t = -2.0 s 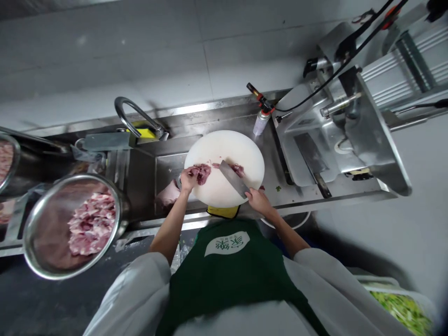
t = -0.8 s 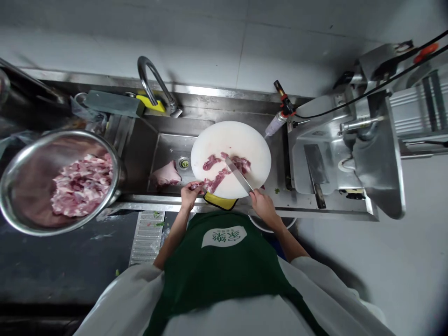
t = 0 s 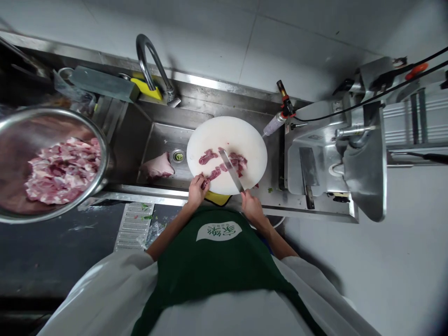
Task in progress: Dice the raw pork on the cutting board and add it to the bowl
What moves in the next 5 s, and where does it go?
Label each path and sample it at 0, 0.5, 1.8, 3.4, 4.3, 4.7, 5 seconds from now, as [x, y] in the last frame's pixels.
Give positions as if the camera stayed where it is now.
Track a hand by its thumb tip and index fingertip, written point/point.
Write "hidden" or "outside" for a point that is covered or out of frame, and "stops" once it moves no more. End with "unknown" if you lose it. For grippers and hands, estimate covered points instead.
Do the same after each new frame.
steel cleaver: [232, 171] [230, 183] [229, 177] [237, 180] [222, 182] [218, 166] [206, 178]
long strip of raw pork: [213, 175] [210, 177] [203, 183] hidden [209, 178] stops
right hand: [243, 196]/[244, 196] [244, 199]/[245, 200] [242, 197]/[244, 199] [248, 198]/[249, 201] [234, 196]/[235, 198] [233, 189]/[236, 191] [217, 188]/[219, 189]

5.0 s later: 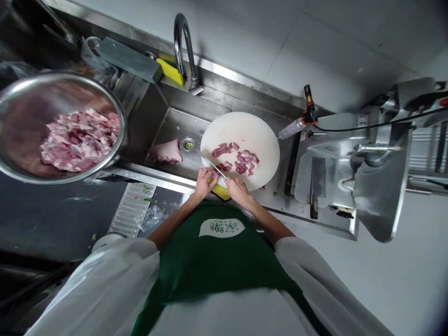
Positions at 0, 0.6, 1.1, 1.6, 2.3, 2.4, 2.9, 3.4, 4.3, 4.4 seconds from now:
steel cleaver: [217, 170] [250, 172] [235, 185] [249, 176] [231, 130] [217, 141] [243, 157] [241, 157] [241, 146] [237, 133]
short strip of raw pork: [221, 149] [221, 149] [222, 146] [215, 164] [211, 166] [210, 166] [216, 160] [217, 161] [210, 163] [209, 163]
left hand: [214, 176]/[214, 176] [221, 174]/[223, 174] [220, 146]/[219, 147] [212, 166]/[206, 174] [207, 171]/[204, 179] [208, 171]/[204, 179] [220, 158]/[219, 162] [214, 164]/[209, 167] unknown
right hand: [226, 182]/[227, 183] [259, 189]/[260, 193] [249, 200]/[249, 204] [256, 192]/[256, 196] [237, 164]/[237, 164] [227, 168]/[227, 169] [248, 173]/[249, 174] [246, 175]/[247, 175] [245, 166]/[245, 166] [241, 163]/[241, 162]

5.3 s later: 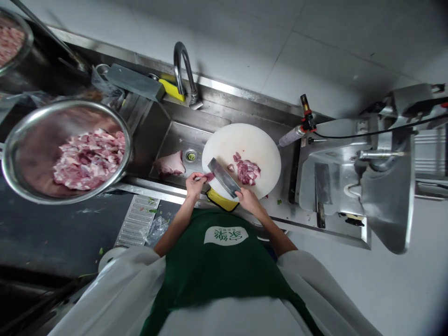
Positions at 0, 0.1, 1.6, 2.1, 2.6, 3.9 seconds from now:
steel cleaver: [224, 178] [232, 178] [215, 162] [280, 169] hidden [227, 169]
short strip of raw pork: [206, 177] [207, 175] [217, 176] hidden hidden hidden
pile of diced pork: [246, 171] [246, 171] [246, 171] [246, 169] [254, 171] [86, 147]
left hand: [208, 175]/[203, 176] [211, 173]/[206, 174] [217, 179]/[218, 179] [244, 181]/[239, 162] [260, 177]/[259, 165] [61, 131]/[48, 129]
right hand: [237, 192]/[238, 195] [244, 192]/[245, 195] [223, 179]/[223, 180] [280, 184]/[274, 188] unknown

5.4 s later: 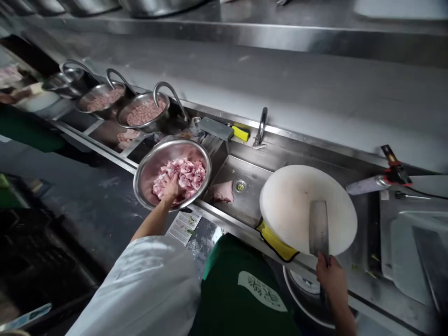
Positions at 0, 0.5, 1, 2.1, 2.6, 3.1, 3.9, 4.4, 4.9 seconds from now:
steel cleaver: [319, 230] [304, 233] [300, 229] [305, 232] [312, 238] [309, 234] [350, 247] stops
large skin-on pork slab: [223, 191] [223, 191] [223, 191] [223, 191] [225, 195] [227, 198] [292, 200] [296, 202] [300, 204]
left hand: [190, 189]/[179, 175] [174, 155]/[170, 158] unknown
right hand: [318, 255]/[316, 261] [302, 251]/[301, 258] [295, 250]/[299, 255] [297, 250]/[297, 256] [304, 255]/[306, 265] [308, 256]/[308, 260] [354, 277]/[349, 279] stops

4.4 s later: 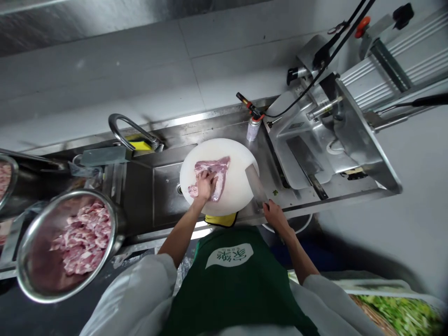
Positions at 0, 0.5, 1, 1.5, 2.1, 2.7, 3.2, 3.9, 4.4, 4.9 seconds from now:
steel cleaver: [257, 186] [256, 185] [256, 184] [254, 181] [242, 159] [263, 166] [259, 178] stops
large skin-on pork slab: [212, 177] [211, 179] [212, 178] [209, 181] [211, 173] [214, 165] [219, 183] [212, 186] [220, 178] [214, 182]
left hand: [215, 178]/[215, 175] [158, 210]/[159, 206] [207, 186]/[198, 180] [187, 193]/[186, 193] [214, 193]/[209, 179] [203, 183]/[209, 172] [201, 183]/[199, 177] [211, 179]/[211, 175] [219, 193]/[221, 186] [185, 208]/[188, 202]
right hand: [264, 205]/[265, 207] [264, 205]/[265, 207] [264, 205]/[264, 207] [262, 202]/[263, 203] [249, 179]/[246, 169] [264, 184]/[264, 180] [263, 195]/[264, 201] [262, 198]/[260, 200] stops

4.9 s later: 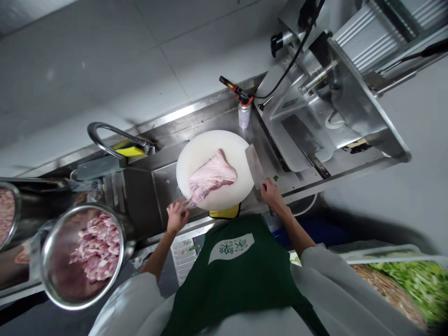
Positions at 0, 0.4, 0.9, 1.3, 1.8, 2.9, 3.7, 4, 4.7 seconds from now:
steel cleaver: [255, 167] [254, 167] [235, 159] [242, 159] [244, 159] [225, 130] [220, 166] [220, 116] [216, 161]
large skin-on pork slab: [212, 176] [213, 175] [215, 175] [216, 177] [197, 158] [205, 180] stops
left hand: [187, 206]/[189, 200] [204, 199]/[206, 193] [198, 180]/[196, 175] [212, 181]/[211, 180] [198, 174]/[196, 168] [184, 201]/[170, 194] [210, 187]/[201, 177] stops
right hand: [262, 185]/[262, 185] [263, 184]/[262, 184] [247, 176]/[246, 175] [250, 175]/[250, 175] [251, 176]/[252, 175] [232, 177]/[233, 172] [233, 184]/[234, 179] [228, 168]/[233, 166] [231, 182]/[232, 179]

